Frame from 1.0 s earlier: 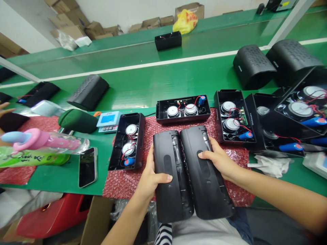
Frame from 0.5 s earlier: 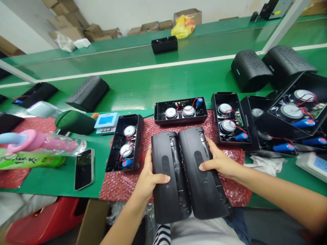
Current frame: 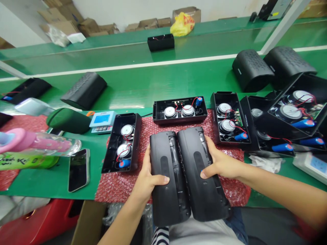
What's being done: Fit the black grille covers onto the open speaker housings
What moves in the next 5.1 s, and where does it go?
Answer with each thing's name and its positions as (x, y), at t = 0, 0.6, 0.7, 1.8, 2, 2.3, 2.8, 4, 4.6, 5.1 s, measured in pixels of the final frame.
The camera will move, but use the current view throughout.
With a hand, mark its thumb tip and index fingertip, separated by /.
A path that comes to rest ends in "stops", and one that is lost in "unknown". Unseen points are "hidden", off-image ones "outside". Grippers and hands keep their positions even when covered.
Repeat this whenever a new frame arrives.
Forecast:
left hand: (168, 177)/(151, 145) (169, 176)/(151, 146) (169, 176)/(151, 146) (166, 163)/(150, 146) (165, 160)/(153, 147) (164, 157)/(152, 148) (166, 158)/(151, 147) (165, 157)/(151, 147) (172, 164)/(151, 148) (151, 165)/(140, 147)
right hand: (202, 175)/(203, 137) (201, 174)/(203, 136) (201, 174)/(202, 136) (199, 174)/(204, 136) (199, 174)/(203, 136) (199, 174)/(203, 136) (198, 173)/(202, 135) (198, 165)/(201, 135) (196, 152)/(199, 134) (183, 176)/(185, 142)

